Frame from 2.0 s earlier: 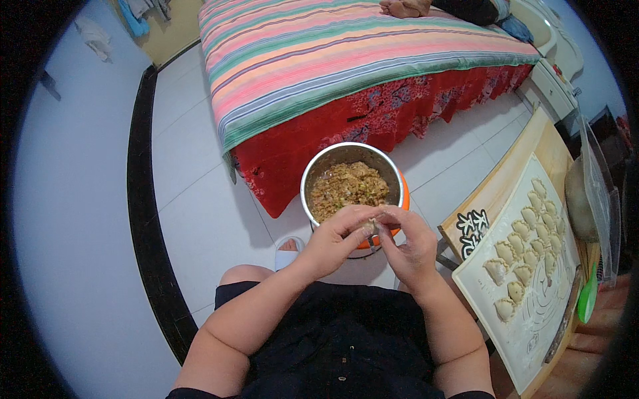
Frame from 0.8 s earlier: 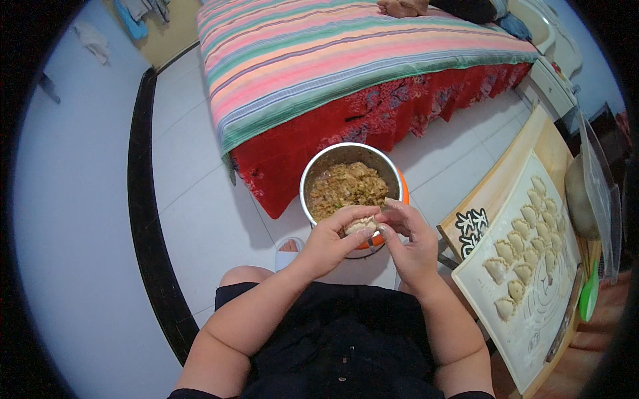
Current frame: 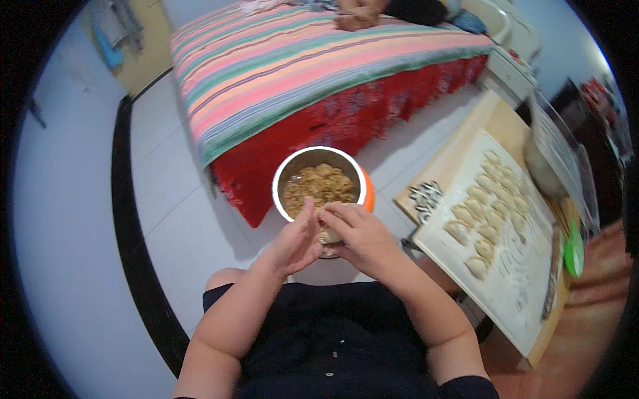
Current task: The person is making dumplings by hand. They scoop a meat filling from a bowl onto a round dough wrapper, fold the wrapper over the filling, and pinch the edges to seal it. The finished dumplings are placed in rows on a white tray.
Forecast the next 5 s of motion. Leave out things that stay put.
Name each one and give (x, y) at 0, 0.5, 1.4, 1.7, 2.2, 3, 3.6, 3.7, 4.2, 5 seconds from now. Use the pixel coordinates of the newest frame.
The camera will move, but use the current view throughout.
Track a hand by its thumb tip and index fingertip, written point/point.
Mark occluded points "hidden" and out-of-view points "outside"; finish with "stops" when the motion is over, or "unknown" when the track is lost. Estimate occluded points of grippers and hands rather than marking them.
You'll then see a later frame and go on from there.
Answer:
pleated dumpling: (330, 233) (475, 252) (503, 235) (503, 235) (503, 235) (515, 234) stops
round dough wrapper: (522, 316) (522, 316) hidden hidden hidden hidden (523, 307) (523, 307) (531, 270) (342, 203)
left hand: (306, 196)/(344, 205) (391, 226)/(404, 218) (359, 213)/(362, 204) (356, 212)/(359, 202) (359, 212)/(360, 202) (358, 213)/(360, 203) (348, 212)/(353, 204) (346, 211)/(351, 203) (346, 213)/(349, 203) (328, 199)/(334, 193)
right hand: (331, 250)/(322, 214) (471, 264)/(478, 245) (525, 225)/(524, 218) (519, 221)/(519, 216) (510, 222)/(511, 209) (521, 239)/(524, 225) (531, 313)/(535, 298) (530, 311)/(534, 300) (534, 281)/(536, 277) (351, 199)/(348, 189)

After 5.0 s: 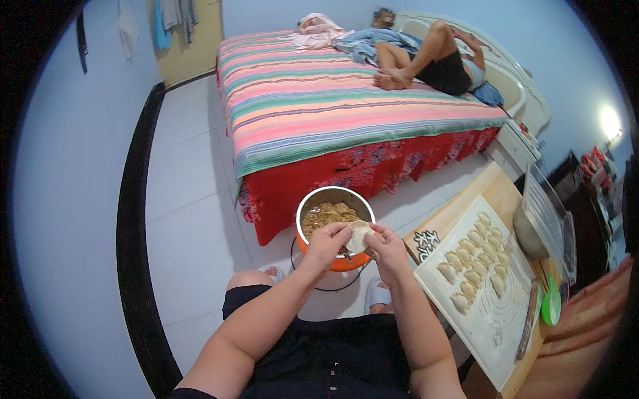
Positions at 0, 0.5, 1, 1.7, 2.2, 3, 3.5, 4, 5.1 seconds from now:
round dough wrapper: (358, 236) (349, 231) (359, 227) (348, 237) (343, 235) (314, 210) stops
metal filling spatula: (346, 254) (346, 254) (346, 254) (346, 254) (346, 254) (347, 248) (353, 238) (354, 239) (341, 242)
left hand: (351, 229)/(355, 226) (342, 222)/(346, 218) (354, 239)/(358, 213) (346, 231)/(348, 233) (340, 229)/(342, 230) (311, 205)/(316, 203) stops
right hand: (369, 233)/(367, 226) (363, 228)/(361, 219) (368, 228)/(367, 217) (355, 228)/(353, 230) (352, 230)/(350, 227) (357, 264)/(347, 249) (356, 234)/(359, 234) (363, 243)/(362, 239) (351, 246)/(349, 243)

